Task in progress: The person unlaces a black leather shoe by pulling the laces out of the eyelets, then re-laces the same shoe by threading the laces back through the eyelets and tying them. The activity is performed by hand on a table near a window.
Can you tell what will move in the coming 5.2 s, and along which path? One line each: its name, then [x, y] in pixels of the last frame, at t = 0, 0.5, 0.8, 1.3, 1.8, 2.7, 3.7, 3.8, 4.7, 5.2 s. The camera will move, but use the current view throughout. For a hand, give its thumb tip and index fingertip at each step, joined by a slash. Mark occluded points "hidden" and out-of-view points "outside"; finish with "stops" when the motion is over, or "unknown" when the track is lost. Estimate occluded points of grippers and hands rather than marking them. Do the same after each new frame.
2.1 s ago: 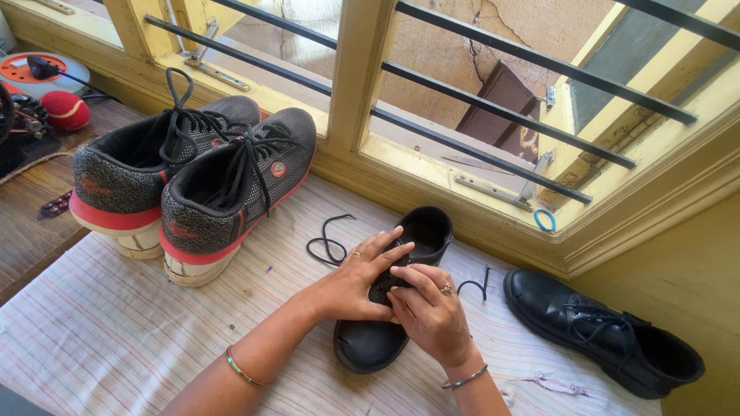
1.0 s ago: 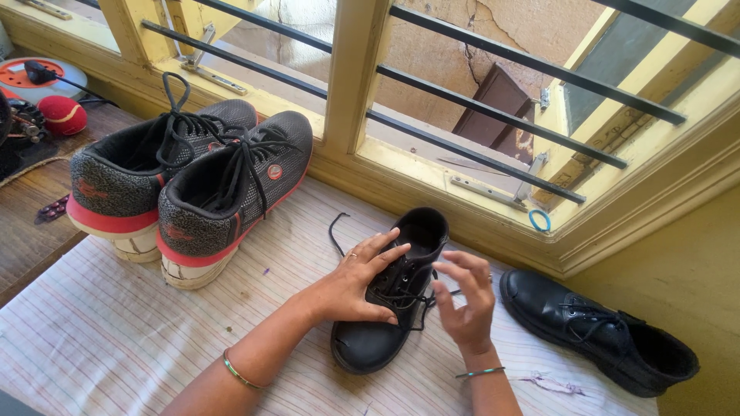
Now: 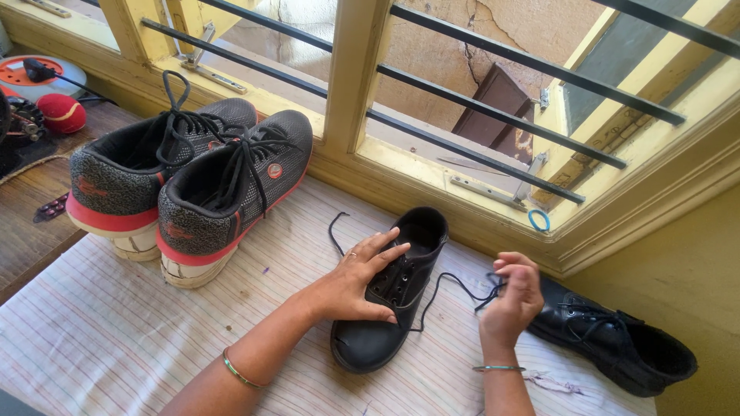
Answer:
black leather shoe: [391, 290] [389, 291] [389, 290] [389, 290] [390, 290] [395, 291] [396, 290] [395, 290] [403, 287] [424, 297]
black shoelace: [449, 281] [454, 290] [456, 289] [461, 290] [445, 298] [465, 294] [457, 278] [456, 280] [585, 323] outside
left hand: [395, 324]/[406, 246] [391, 320]/[406, 247] [392, 320]/[405, 246] [395, 323]/[406, 246] [394, 323]/[406, 246] [391, 327]/[404, 247] [394, 324]/[406, 247] [394, 325]/[406, 247] [388, 315]/[398, 241] [380, 308]/[390, 237]
right hand: [521, 267]/[504, 280] [386, 317]/[412, 314] [396, 310]/[405, 310] [553, 273]/[541, 271] [411, 299]/[418, 283] [406, 304]/[412, 300] [439, 289]/[447, 271] [441, 286]/[448, 273] [594, 317]/[593, 307] outside

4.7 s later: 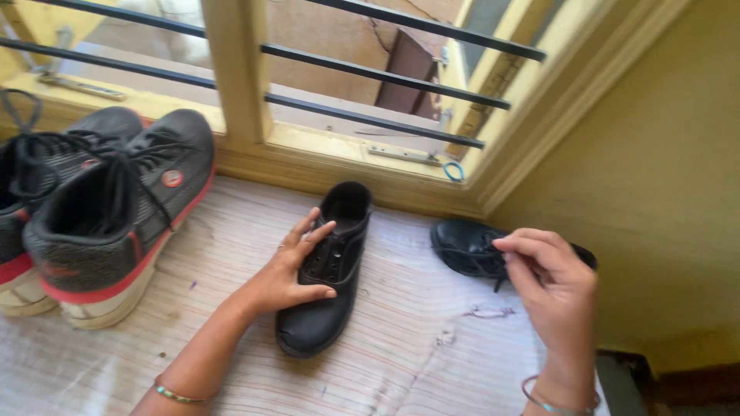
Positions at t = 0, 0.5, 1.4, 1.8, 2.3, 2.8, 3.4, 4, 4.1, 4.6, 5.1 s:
black leather shoe: [327, 269] [397, 282] [430, 302] [398, 282] [387, 289] [446, 270] [446, 263] [475, 289] stops
black leather shoe: [491, 251] [491, 251] [491, 251] [533, 265] [527, 262] [617, 276] [567, 268] [557, 242] [472, 235] [342, 289] [337, 274]
black shoelace: [499, 263] outside outside hidden hidden hidden hidden hidden hidden hidden hidden
left hand: [332, 299]/[330, 225] [325, 295]/[322, 223] [351, 305]/[351, 235] [349, 296]/[349, 237] [361, 260]/[353, 251] [444, 263]/[438, 256] [418, 263]/[443, 243] [271, 268]/[277, 250] [272, 265]/[275, 241] [322, 279]/[327, 249] [345, 278]/[325, 229]
right hand: [508, 256]/[505, 247] outside/[595, 415] [568, 316]/[585, 288] [531, 275]/[558, 265] [526, 274]/[551, 274] [615, 308]/[627, 317] [567, 299]/[578, 305] [588, 292]/[600, 288] [516, 268]/[523, 259] [384, 276]/[371, 270] [385, 281]/[392, 270]

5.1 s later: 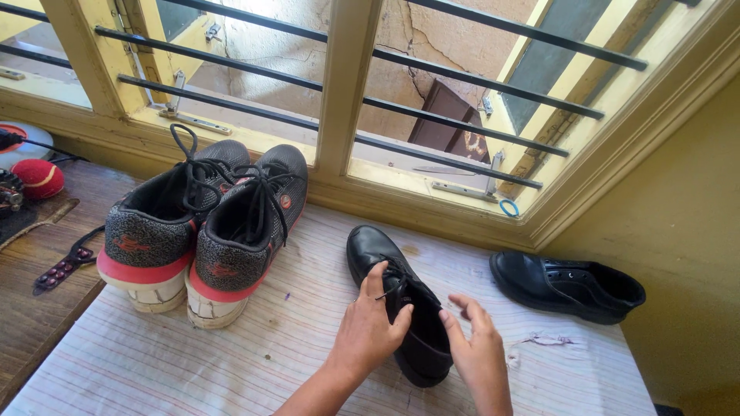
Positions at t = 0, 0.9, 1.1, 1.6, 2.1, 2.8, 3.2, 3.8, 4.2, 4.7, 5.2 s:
black leather shoe: [400, 305] [375, 317] [373, 307] [359, 311] [338, 305] [333, 308] [336, 310] [342, 316] stops
black shoelace: [394, 283] [394, 283] [394, 283] [394, 283] [394, 283] [394, 283] [394, 283] [263, 298] [245, 292] [263, 302] [187, 265]
left hand: [410, 308]/[384, 263] [365, 292]/[354, 289] [373, 342]/[355, 326] [319, 288]/[340, 282] [317, 276]/[332, 271] [337, 286]/[336, 280] [340, 284]/[340, 282] [343, 297]/[342, 287] [333, 290]/[333, 281] [290, 251]/[271, 230] [343, 289]/[337, 283]
right hand: [445, 307]/[448, 296] [388, 322]/[395, 308] [399, 311]/[390, 304] [440, 316]/[444, 296] [388, 317]/[381, 311] [362, 344]/[356, 345] [352, 367]/[346, 363] [383, 305]/[380, 284] [376, 308]/[373, 288] stops

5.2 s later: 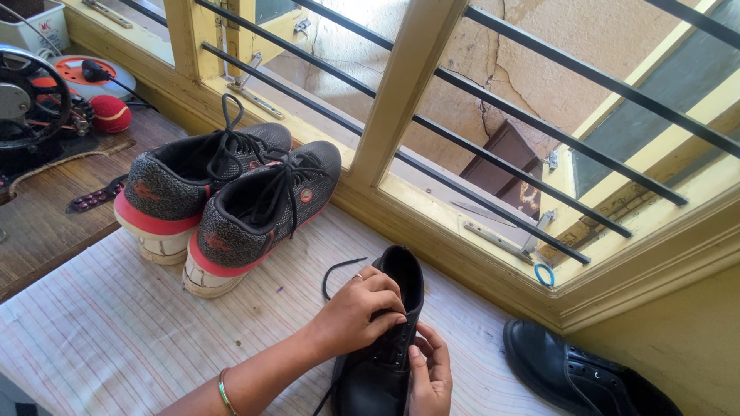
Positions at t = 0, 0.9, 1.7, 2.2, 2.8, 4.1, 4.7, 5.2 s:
black shoelace: [345, 273] [375, 304] [344, 260] [343, 262] [344, 263] [345, 274] stops
left hand: [403, 321]/[399, 312] [368, 266]/[366, 279] [397, 314]/[397, 301] [394, 325]/[398, 314] [388, 328]/[401, 314] [388, 361]/[392, 351] [393, 352]/[393, 346] [399, 328]/[405, 318]
right hand: [413, 349]/[418, 327] [413, 350]/[419, 326] [415, 349]/[419, 325] [414, 349]/[418, 326] [395, 354]/[392, 340] [401, 353]/[401, 353] [399, 355]/[403, 346] [391, 356]/[406, 327]

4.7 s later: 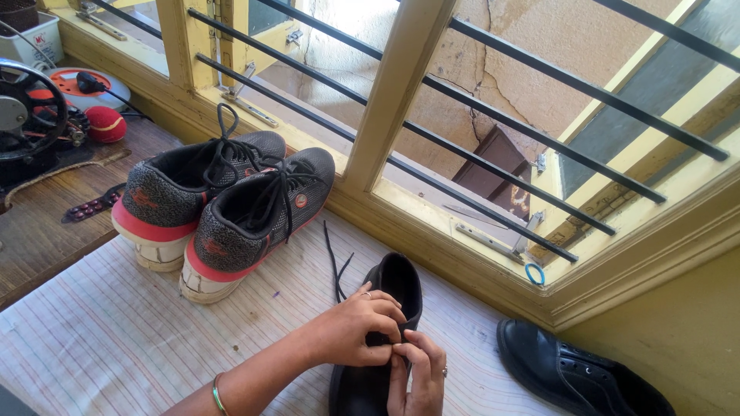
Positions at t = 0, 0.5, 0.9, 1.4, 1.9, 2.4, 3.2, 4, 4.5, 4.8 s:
black leather shoe: [378, 344] [379, 339] [383, 331] [382, 321] [400, 333] [408, 344] [400, 347] [394, 345] [389, 344] [388, 341]
black shoelace: [339, 277] [344, 273] [350, 272] [354, 272] [371, 281] [382, 288] [404, 337] [403, 329] [399, 333] [397, 331]
left hand: [389, 352]/[388, 347] [394, 328]/[399, 318] [388, 323]/[400, 308] [374, 320]/[390, 293] [396, 339]/[419, 310] [413, 345]/[433, 328] [396, 334]/[416, 312] [388, 337]/[394, 321] [390, 332]/[389, 326] [392, 338]/[397, 330]
right hand: [395, 357]/[398, 348] [386, 357]/[401, 328] [384, 355]/[396, 322] [389, 339]/[402, 312] [404, 343]/[415, 340] [421, 357]/[425, 356] [553, 361]/[550, 339] [405, 357]/[414, 330] [400, 357]/[401, 339] [389, 361]/[401, 331]

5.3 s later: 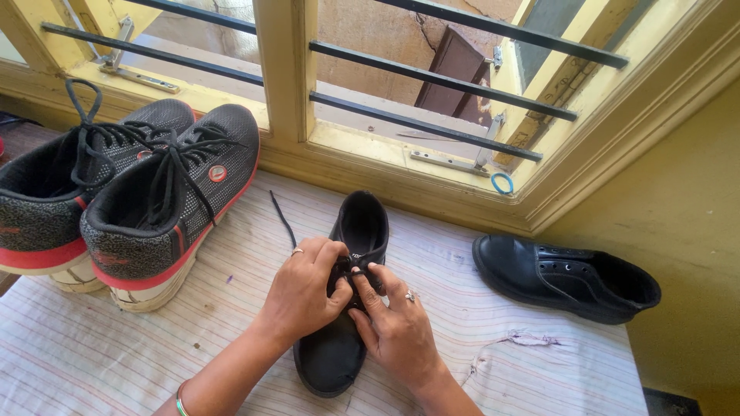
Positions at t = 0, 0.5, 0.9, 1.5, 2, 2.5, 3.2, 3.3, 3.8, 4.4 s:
black shoelace: [350, 275] [348, 277] [346, 279] [345, 281] [350, 283] [354, 288] [355, 287] [359, 289] [411, 261] [380, 279]
left hand: [342, 279]/[340, 255] [334, 281]/[338, 270] [333, 273]/[333, 264] [333, 283]/[336, 280] [345, 290]/[347, 283] [345, 286]/[349, 273] [353, 295]/[361, 261] [348, 286]/[360, 258] [343, 276]/[351, 257] [347, 278]/[354, 253]
right hand: [350, 313]/[358, 274] [352, 310]/[369, 261] [349, 311]/[366, 264] [350, 311]/[365, 264] [357, 308]/[353, 284] [363, 304]/[360, 291] [357, 311]/[362, 281] [365, 307]/[366, 283] [496, 262]/[493, 246] [366, 296]/[369, 280]

